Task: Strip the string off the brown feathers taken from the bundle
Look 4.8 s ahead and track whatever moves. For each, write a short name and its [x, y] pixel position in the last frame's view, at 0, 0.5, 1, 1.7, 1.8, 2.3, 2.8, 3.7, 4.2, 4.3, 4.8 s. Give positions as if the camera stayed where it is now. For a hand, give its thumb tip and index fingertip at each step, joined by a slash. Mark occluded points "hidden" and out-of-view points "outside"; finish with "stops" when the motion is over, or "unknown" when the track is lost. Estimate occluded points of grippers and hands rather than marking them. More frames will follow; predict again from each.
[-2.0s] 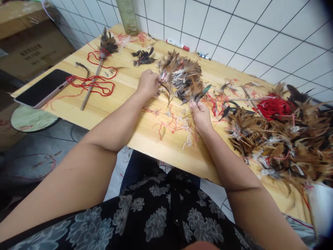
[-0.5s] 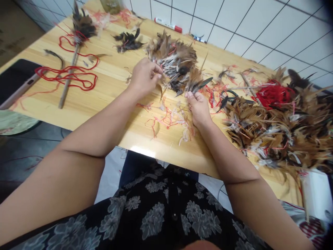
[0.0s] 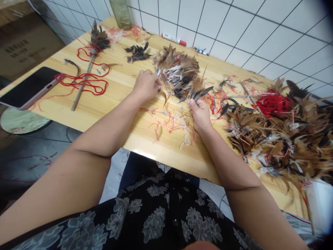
small bunch of brown and black feathers: [197, 91] [196, 90] [195, 90] [194, 92] [194, 91] [194, 91] [193, 91] [190, 92] [198, 90] stops
brown feather: [164, 94] [163, 93] [167, 81] [175, 94] [169, 96] [172, 105] [171, 101] hidden hidden hidden hidden
left hand: [165, 85]/[159, 87] [152, 89]/[157, 90] [166, 84]/[162, 82] [174, 95]/[173, 91] [172, 91]/[172, 86] [163, 102]/[168, 103] [170, 100]/[170, 101] [177, 100]/[179, 103] [173, 93]/[170, 93] [168, 90]/[165, 91] [165, 103]/[162, 102]
right hand: [186, 90]/[189, 105] [184, 93]/[188, 106] [183, 95]/[187, 105] [181, 96]/[183, 106] [182, 96]/[183, 105] [182, 95]/[183, 106] [181, 96]/[183, 106] [174, 103]/[184, 110] [187, 90]/[192, 103] stops

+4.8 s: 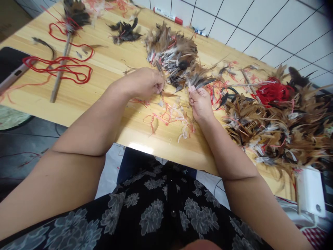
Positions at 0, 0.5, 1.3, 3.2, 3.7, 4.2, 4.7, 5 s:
small bunch of brown and black feathers: [196, 77] [194, 78] [189, 80] [187, 74] [186, 76] [185, 76] [186, 75] [191, 75]
brown feather: [169, 94] [179, 73] hidden hidden hidden hidden hidden hidden
left hand: [160, 93]/[157, 92] [185, 87]/[175, 86] [177, 95]/[176, 86] [186, 93]/[176, 90] [188, 93]/[174, 90] [187, 93]/[172, 90] [166, 64]/[156, 63] [163, 64]/[157, 65]
right hand: [184, 77]/[189, 93] [180, 81]/[185, 95] [175, 93]/[178, 101] [178, 93]/[180, 99] [173, 93]/[175, 100] [172, 91]/[176, 99] [178, 84]/[184, 99] [181, 79]/[187, 95]

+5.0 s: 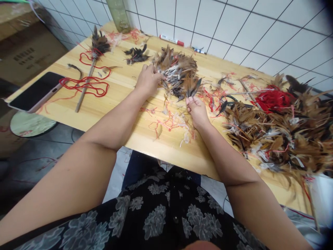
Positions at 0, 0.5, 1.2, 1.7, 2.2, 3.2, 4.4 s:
small bunch of brown and black feathers: [190, 87] [194, 86] [193, 87] [191, 88] [187, 87] hidden [198, 86]
brown feather: hidden hidden [176, 80] [179, 87] hidden hidden hidden
left hand: [167, 78]/[162, 79] [170, 97]/[164, 95] [171, 87]/[165, 85] [184, 98]/[173, 94] [183, 99]/[174, 100] [176, 85]/[168, 85] [166, 94]/[169, 91]
right hand: [182, 90]/[188, 104] [188, 83]/[190, 102] [184, 85]/[188, 102] [181, 91]/[185, 104] [180, 95]/[182, 105] unknown

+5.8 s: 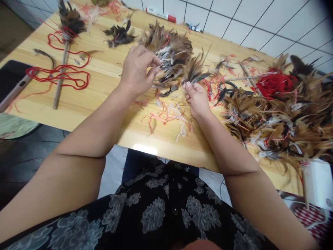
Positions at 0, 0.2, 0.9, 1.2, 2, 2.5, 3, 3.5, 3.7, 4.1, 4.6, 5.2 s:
small bunch of brown and black feathers: [193, 72] [193, 72] [183, 75] [183, 77] [191, 74] [190, 74] [184, 75] [183, 75] [183, 75] [184, 76] [182, 77] [181, 79]
brown feather: hidden hidden hidden hidden [165, 85] [166, 73] [171, 77] hidden hidden hidden hidden hidden
left hand: [162, 71]/[158, 70] [164, 89]/[158, 87] [180, 86]/[167, 85] unknown
right hand: [178, 72]/[183, 88] [181, 69]/[185, 88] [169, 84]/[178, 95] [166, 87]/[176, 96] [178, 74]/[180, 90] [177, 73]/[180, 90] [169, 83]/[179, 97] [168, 84]/[181, 97] [166, 84]/[181, 97] [169, 85]/[177, 93] [164, 86]/[180, 97] [169, 97]/[172, 103]

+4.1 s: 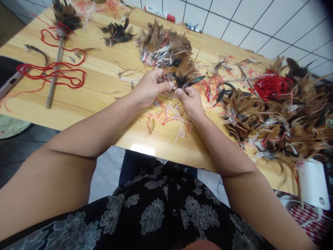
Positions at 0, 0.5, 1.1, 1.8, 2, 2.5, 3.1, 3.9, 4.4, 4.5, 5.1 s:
small bunch of brown and black feathers: [183, 76] [181, 77] [180, 79] [172, 74] [174, 78] [176, 80] [171, 73] [171, 73] [177, 78] [176, 78] [195, 68]
left hand: [178, 87]/[169, 83] [178, 92]/[169, 87] [177, 96]/[171, 90] [176, 87]/[165, 87] [176, 92]/[168, 89] [180, 96]/[172, 92] [177, 80]/[167, 87] [178, 84]/[166, 88] [177, 95]/[174, 88] [178, 95]/[174, 87] [163, 80]/[155, 76]
right hand: [168, 85]/[176, 94] [163, 86]/[179, 97] [167, 97]/[171, 104] [166, 90]/[169, 95] [163, 92]/[171, 99] [163, 92]/[171, 101] [165, 88]/[171, 98] [167, 86]/[172, 95] [161, 94]/[174, 103] [162, 94]/[173, 102] [188, 74]/[184, 88]

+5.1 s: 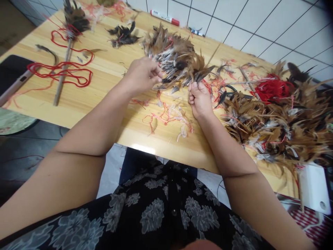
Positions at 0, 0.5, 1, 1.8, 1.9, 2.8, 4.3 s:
small bunch of brown and black feathers: [198, 70] [198, 71] [188, 75] [187, 75] [187, 75] hidden [180, 73]
left hand: [166, 81]/[159, 77] [157, 86]/[157, 86] [181, 86]/[168, 86] [182, 86]/[172, 85] [183, 87]/[174, 87] [181, 93]/[178, 89] [184, 82]/[172, 90]
right hand: [191, 76]/[187, 90] [190, 71]/[187, 89] [177, 79]/[180, 94] [173, 83]/[180, 94] [174, 83]/[181, 94] unknown

